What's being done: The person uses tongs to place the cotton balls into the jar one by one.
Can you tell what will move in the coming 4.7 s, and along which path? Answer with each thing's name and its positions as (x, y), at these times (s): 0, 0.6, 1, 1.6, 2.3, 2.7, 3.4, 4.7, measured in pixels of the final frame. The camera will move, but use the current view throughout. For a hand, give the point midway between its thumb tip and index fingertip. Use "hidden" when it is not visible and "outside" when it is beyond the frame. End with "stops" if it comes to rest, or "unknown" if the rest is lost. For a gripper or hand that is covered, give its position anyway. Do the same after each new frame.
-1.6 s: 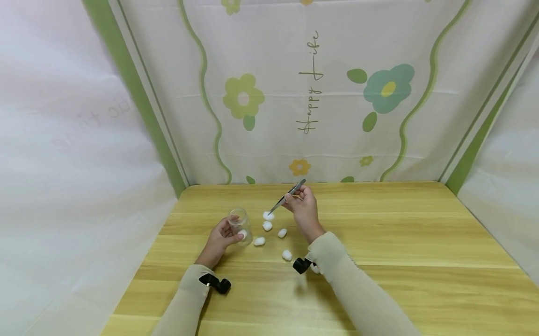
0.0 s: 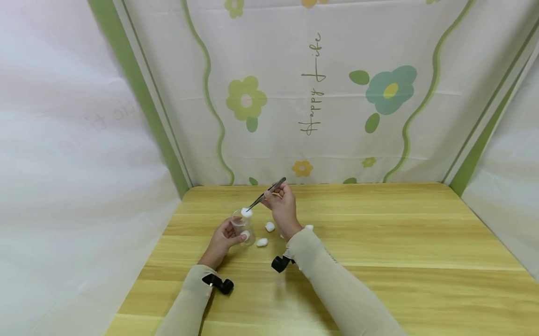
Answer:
metal tweezers: (267, 193) (262, 196) (262, 198) (265, 196) (267, 196) (271, 195) (282, 193) (308, 201)
right hand: (268, 190) (263, 193) (264, 194) (267, 192) (269, 192) (273, 190) (284, 189) (312, 197)

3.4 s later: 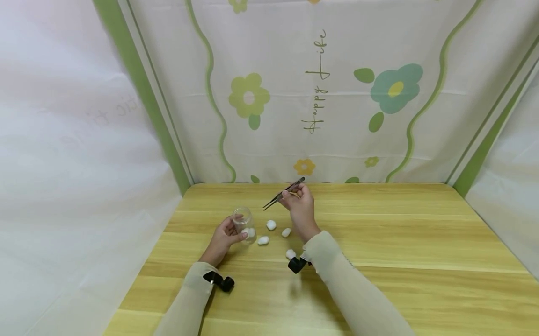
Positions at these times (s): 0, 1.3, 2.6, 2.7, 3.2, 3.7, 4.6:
metal tweezers: (285, 192) (311, 200) (331, 208) (332, 208) (325, 208) (322, 210) (319, 212)
right hand: (286, 188) (314, 196) (333, 203) (332, 203) (327, 203) (322, 206) (318, 209)

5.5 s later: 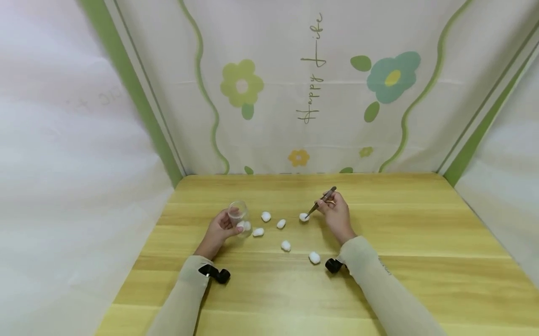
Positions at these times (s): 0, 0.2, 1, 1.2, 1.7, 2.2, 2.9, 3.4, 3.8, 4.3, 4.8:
metal tweezers: (321, 202) (320, 199) (315, 193) (313, 190) (311, 187) (306, 184) (297, 182) (293, 182) (289, 182) (282, 182) (276, 183)
white cotton ball: (304, 217) (302, 215) (296, 208) (294, 206) (290, 202) (284, 198) (276, 197) (271, 197) (267, 197) (261, 198) (254, 200)
right hand: (321, 198) (320, 196) (316, 189) (315, 187) (312, 183) (307, 180) (298, 178) (294, 178) (289, 179) (282, 179) (274, 179)

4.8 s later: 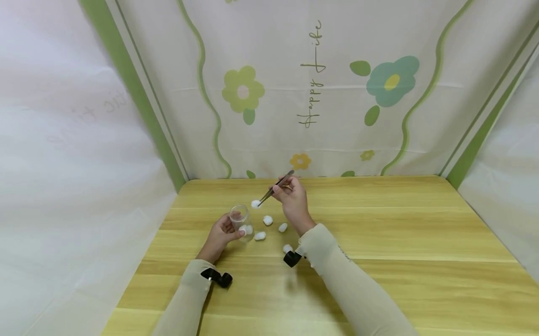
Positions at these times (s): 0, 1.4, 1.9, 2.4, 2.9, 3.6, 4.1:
metal tweezers: (276, 187) (261, 192) stops
white cotton ball: (255, 203) (241, 209) (240, 212) (239, 214) (239, 215) (242, 218) hidden
right hand: (275, 183) (259, 188) stops

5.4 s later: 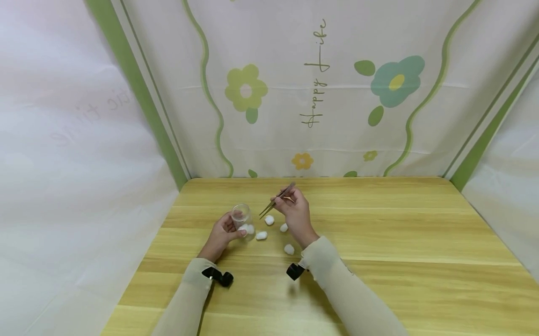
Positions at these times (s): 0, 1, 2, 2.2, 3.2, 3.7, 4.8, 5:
metal tweezers: (277, 200) (291, 207) (300, 214) (301, 218) (296, 227) stops
right hand: (277, 195) (292, 202) (300, 210) (300, 214) (295, 225) (293, 228) (296, 225) (296, 224)

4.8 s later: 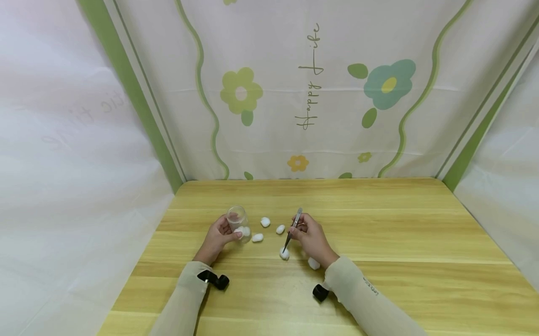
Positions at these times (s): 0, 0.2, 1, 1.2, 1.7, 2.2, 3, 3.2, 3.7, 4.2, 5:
metal tweezers: (293, 229) (293, 228) (293, 220) (293, 218) (291, 212) (287, 204) (282, 196) (280, 194) (275, 189) (268, 188) (259, 190)
white cotton ball: (285, 254) (285, 252) (283, 244) (284, 242) (282, 235) (276, 226) (270, 217) (267, 215) (261, 211) (254, 211) (245, 212)
right hand: (292, 226) (292, 225) (293, 216) (294, 214) (292, 207) (288, 199) (283, 190) (280, 188) (275, 184) (268, 184) (258, 185)

